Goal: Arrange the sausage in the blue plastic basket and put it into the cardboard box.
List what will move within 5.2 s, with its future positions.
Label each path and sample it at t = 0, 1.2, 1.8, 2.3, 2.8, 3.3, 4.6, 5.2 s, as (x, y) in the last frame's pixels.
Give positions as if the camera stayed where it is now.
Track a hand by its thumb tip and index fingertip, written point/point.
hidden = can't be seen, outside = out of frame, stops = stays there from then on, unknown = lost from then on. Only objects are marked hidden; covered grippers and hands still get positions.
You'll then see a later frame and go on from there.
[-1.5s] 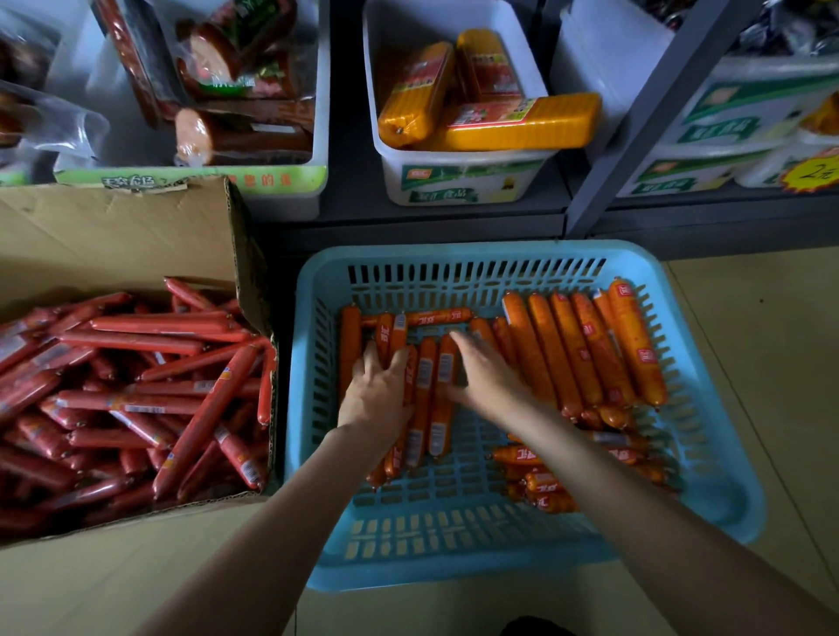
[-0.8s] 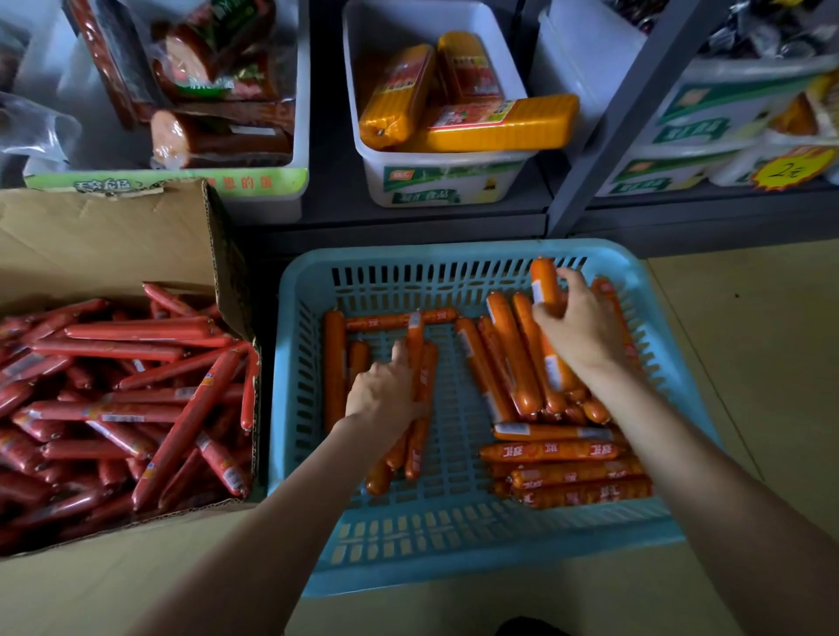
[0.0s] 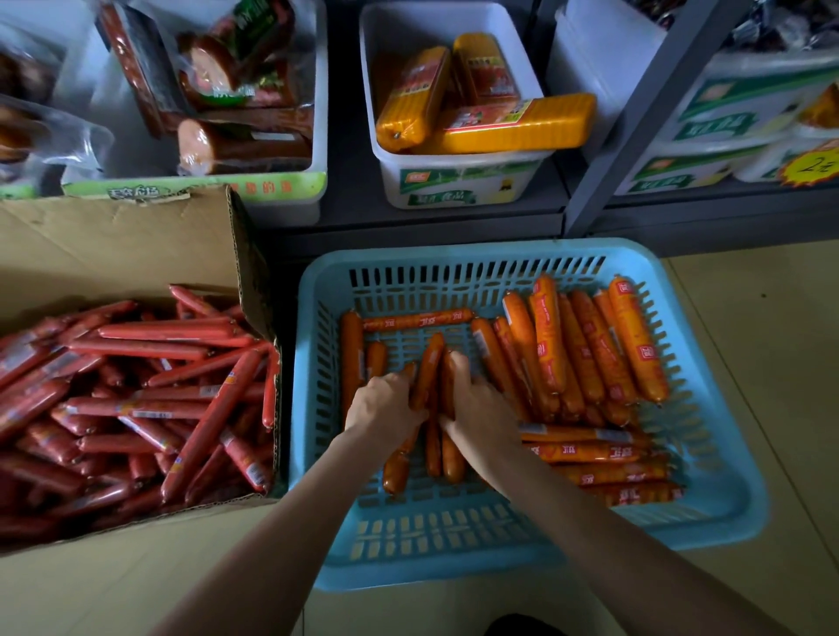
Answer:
thick orange sausage: (451, 417) (451, 417) (451, 417) (479, 419) (553, 319) (577, 331) stops
orange sausage: (417, 407) (451, 371) (450, 366) (414, 346) (426, 347) (529, 325) (523, 339) (523, 339)
thin orange sausage: hidden (567, 448) (594, 439) (614, 424) stops
thick orange sausage: hidden (393, 430) (393, 430) (393, 430) (393, 430) (393, 430) (433, 393) (603, 331)
thick orange sausage: (376, 367) (376, 367) (376, 367) (376, 367) (376, 367) (376, 367) hidden (390, 408)
left hand: (428, 401)/(416, 379) (450, 389)/(441, 375) (449, 391)/(437, 374) (417, 368)/(407, 360) (432, 373)/(426, 369) (538, 364)/(529, 345) (434, 384)/(420, 375) (397, 368)/(361, 339)
right hand: (434, 402)/(451, 350) (582, 426)/(553, 430) (614, 424)/(592, 409) (477, 395)/(474, 373) (548, 310)/(560, 290) (540, 333)/(547, 317) (449, 414)/(446, 398) (596, 370)/(611, 317)

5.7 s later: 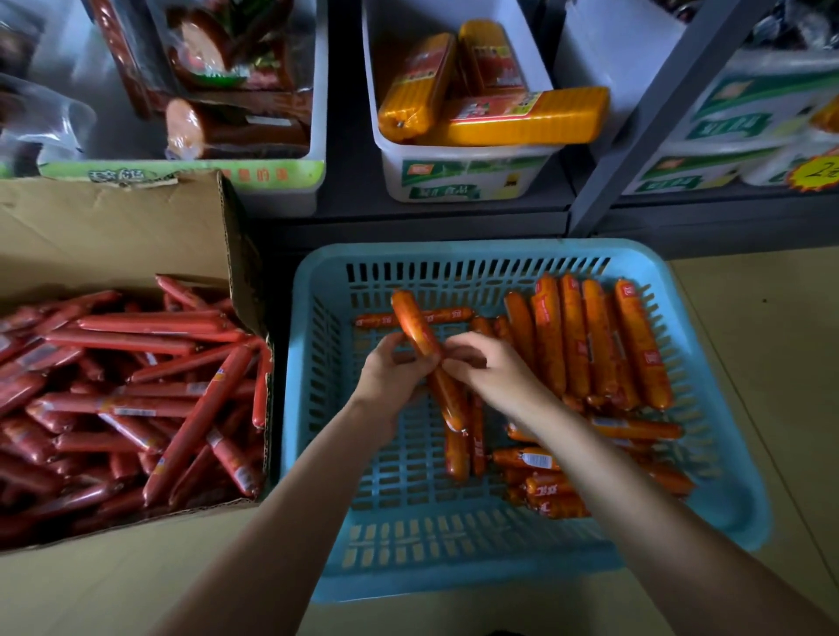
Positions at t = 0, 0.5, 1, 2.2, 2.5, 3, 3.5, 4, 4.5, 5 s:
thick orange sausage: (429, 361) (633, 310) (634, 332) stops
thick orange sausage: (456, 433) (460, 417) (433, 413) (570, 330) (589, 324) stops
thin orange sausage: (477, 420) (477, 420) (487, 408) (673, 361) (681, 426) (627, 422) (627, 422) hidden hidden hidden
thin orange sausage: (414, 317) (414, 317) (414, 317) (414, 317) (414, 317) (415, 317) (530, 354) (593, 439) (581, 454) (656, 402)
thick orange sausage: (609, 470) (609, 470) (609, 470) (609, 470) (609, 470) (609, 470) (609, 470) (609, 470) (599, 481) (657, 415)
left hand: (441, 355)/(426, 337) (465, 395)/(477, 375) (429, 382)/(427, 367) (567, 328)/(560, 334) (520, 339)/(535, 322) (405, 348)/(406, 297) (493, 363)/(496, 354) (541, 397)/(545, 387) (515, 410)/(514, 428) (505, 411)/(507, 444)
right hand: (439, 363)/(433, 347) (620, 328)/(637, 302) (474, 382)/(464, 362) (634, 347)/(649, 314) (632, 423)/(623, 404) (576, 361)/(572, 366) (577, 335)/(572, 294) (649, 462)/(626, 424) (584, 502)/(553, 414) (629, 435)/(628, 382)

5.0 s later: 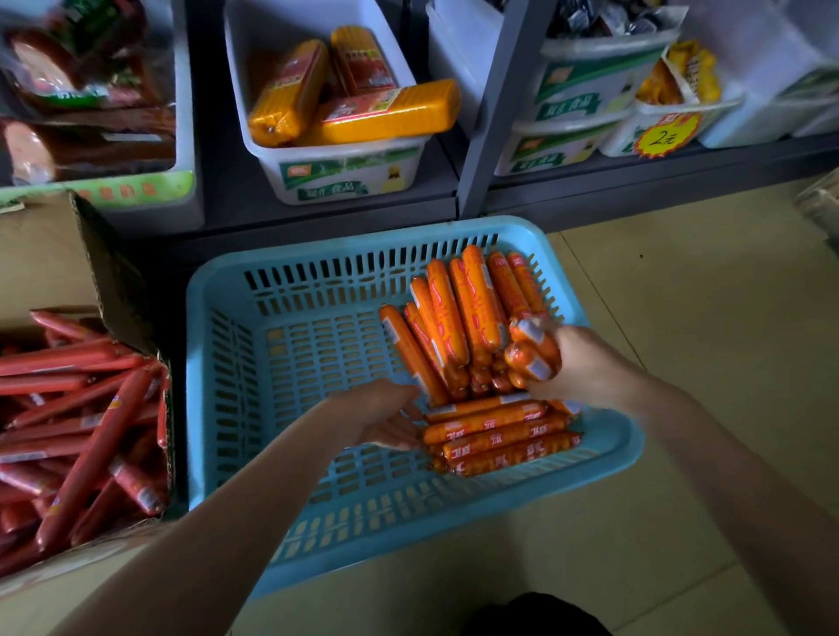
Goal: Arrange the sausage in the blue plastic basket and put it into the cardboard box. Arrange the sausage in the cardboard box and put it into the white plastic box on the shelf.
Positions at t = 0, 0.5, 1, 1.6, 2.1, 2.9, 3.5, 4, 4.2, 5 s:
thin orange sausage: (531, 351) (490, 405) (482, 385) hidden hidden hidden hidden hidden hidden hidden
thick orange sausage: (528, 362) (493, 423) (489, 422) hidden hidden hidden hidden hidden hidden hidden
red sausage: hidden hidden hidden hidden hidden (146, 360) (26, 380) (13, 333) (5, 300) (45, 323)
red sausage: hidden hidden hidden hidden hidden hidden hidden hidden (46, 318) (75, 343)
left hand: (419, 388)/(422, 417) (418, 380)/(423, 392) (368, 338)/(376, 336) outside (127, 480)/(151, 395) outside outside/(39, 412) outside (18, 402)/(55, 343) (131, 463)/(149, 402)
right hand: (517, 386)/(509, 339) (512, 406)/(478, 377) (426, 340)/(408, 327) (94, 285)/(97, 279) (112, 474)/(136, 435) (132, 451)/(172, 410) (60, 342)/(64, 354) (52, 320)/(55, 331) (56, 291)/(50, 304) (87, 307)/(61, 319)

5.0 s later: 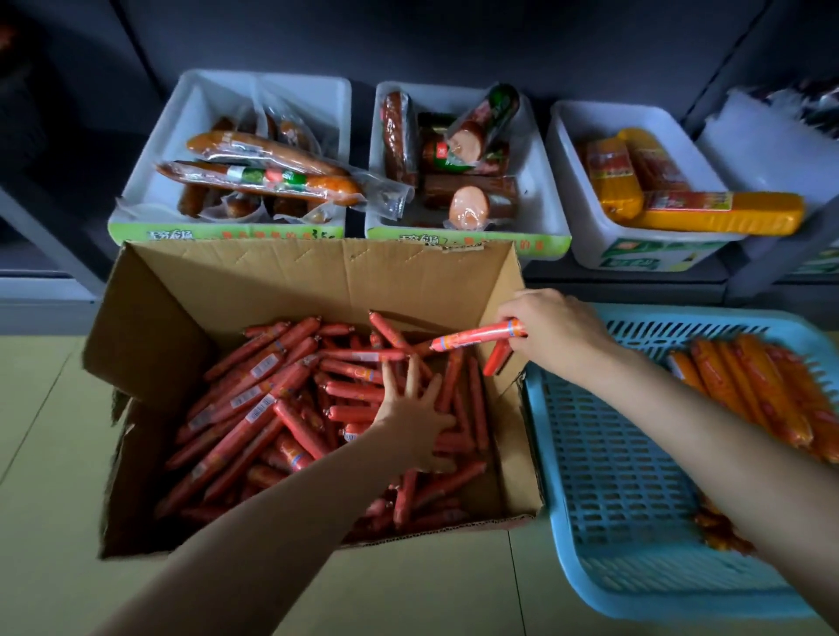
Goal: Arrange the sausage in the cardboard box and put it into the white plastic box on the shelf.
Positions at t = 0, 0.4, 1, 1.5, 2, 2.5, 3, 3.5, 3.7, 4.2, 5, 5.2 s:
red sausage: hidden hidden (425, 355) (425, 355) (419, 364) (416, 374) (431, 401) (454, 390) (464, 389) stops
left hand: (459, 458)/(455, 409) (411, 433)/(394, 399) (334, 392)/(345, 343) (428, 430)/(426, 398) (291, 395)/(265, 388) (369, 438)/(382, 390) (341, 412)/(351, 390) (419, 456)/(436, 432) (428, 487)/(440, 461) (441, 438)/(447, 411) (377, 433)/(401, 406) (376, 437)/(396, 408)
right hand: (508, 329)/(502, 336) (487, 340)/(505, 347) (415, 402)/(405, 373) (436, 433)/(451, 400) (436, 416)/(447, 388) (440, 407)/(437, 384) (449, 425)/(435, 418) (452, 446)/(423, 424) (468, 442)/(440, 437) (471, 429)/(459, 417) (428, 446)/(415, 432) (406, 432)/(406, 411)

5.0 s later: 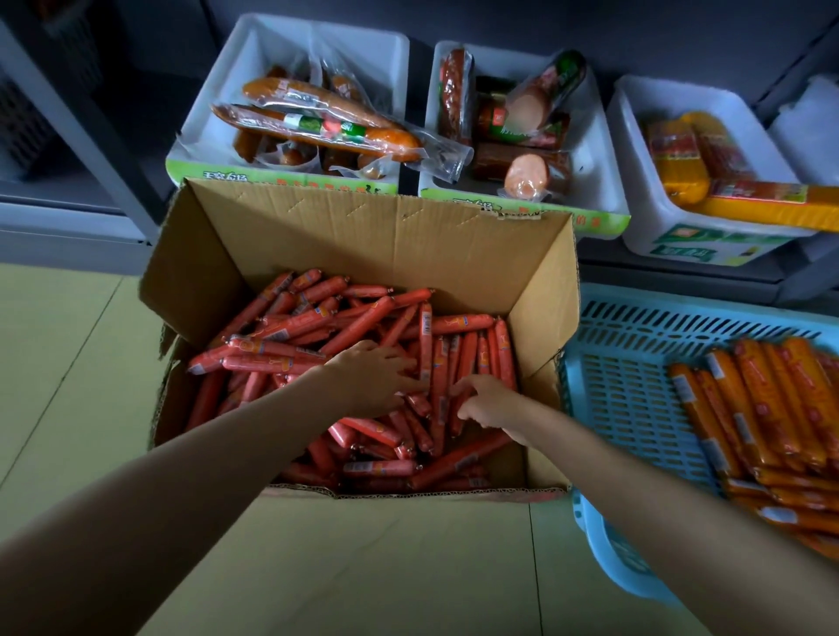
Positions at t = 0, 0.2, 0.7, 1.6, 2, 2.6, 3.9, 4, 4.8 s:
red sausage: (464, 380) (458, 382) (492, 384) (467, 467) (469, 454) stops
red sausage: hidden hidden (445, 387) (445, 387) (444, 386) (454, 329) (482, 377) stops
red sausage: (425, 345) (425, 345) (425, 345) (425, 345) (425, 345) (425, 345) (429, 345) (444, 321) (445, 388)
red sausage: hidden hidden hidden hidden hidden hidden (463, 322) (460, 322) (435, 326)
left hand: (410, 396)/(435, 374) (410, 400)/(429, 375) (405, 474)/(440, 426) (363, 412)/(377, 387) (358, 416)/(384, 375) (355, 403)/(381, 368) (351, 404)/(384, 355) (356, 399)/(387, 354) (390, 362)/(400, 363)
right hand: (459, 415)/(446, 400) (439, 399)/(439, 379) (540, 393)/(509, 372) (479, 474)/(461, 444) (421, 413)/(442, 404) (465, 304)/(473, 298) (426, 354)/(415, 343) (441, 334)/(431, 329) (483, 342)/(453, 315)

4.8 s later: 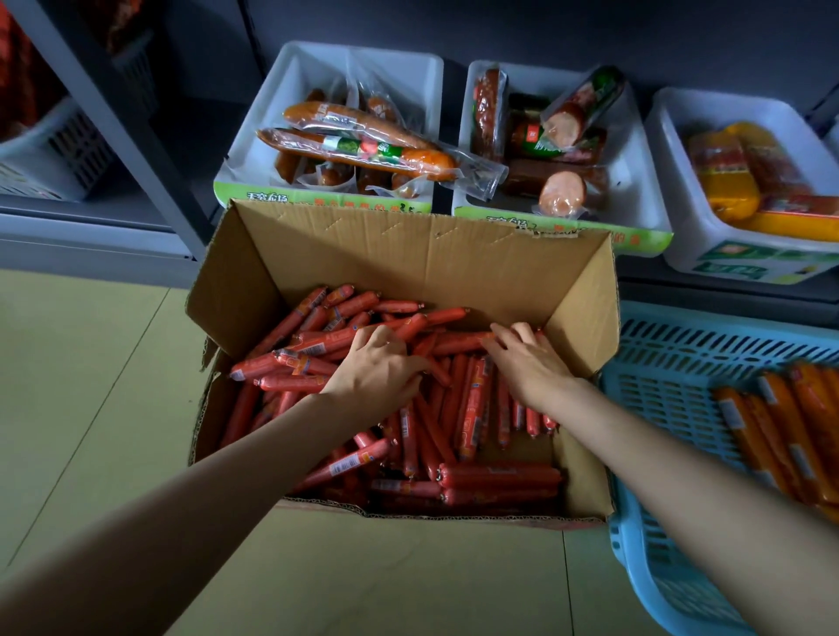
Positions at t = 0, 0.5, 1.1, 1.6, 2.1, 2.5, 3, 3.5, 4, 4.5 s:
red sausage: (475, 404) (475, 404) (475, 404) (475, 404) (475, 404) (478, 404) (516, 427) (501, 467) stops
red sausage: (465, 342) (473, 340) (595, 338) (505, 464) (498, 474) (498, 474) (498, 474) hidden hidden hidden
left hand: (421, 380)/(431, 380) (394, 375)/(403, 373) (522, 417)/(526, 376) (417, 473)/(433, 439) (390, 469)/(424, 401) (393, 469)/(424, 396) stops
right hand: (515, 360)/(484, 332) (489, 339)/(488, 330) (581, 328)/(596, 309) (507, 484)/(505, 455) (505, 427)/(491, 410) (444, 386)/(484, 360) (505, 431)/(482, 394) (525, 420)/(499, 414) (482, 424)/(451, 399) (488, 348)/(470, 325)

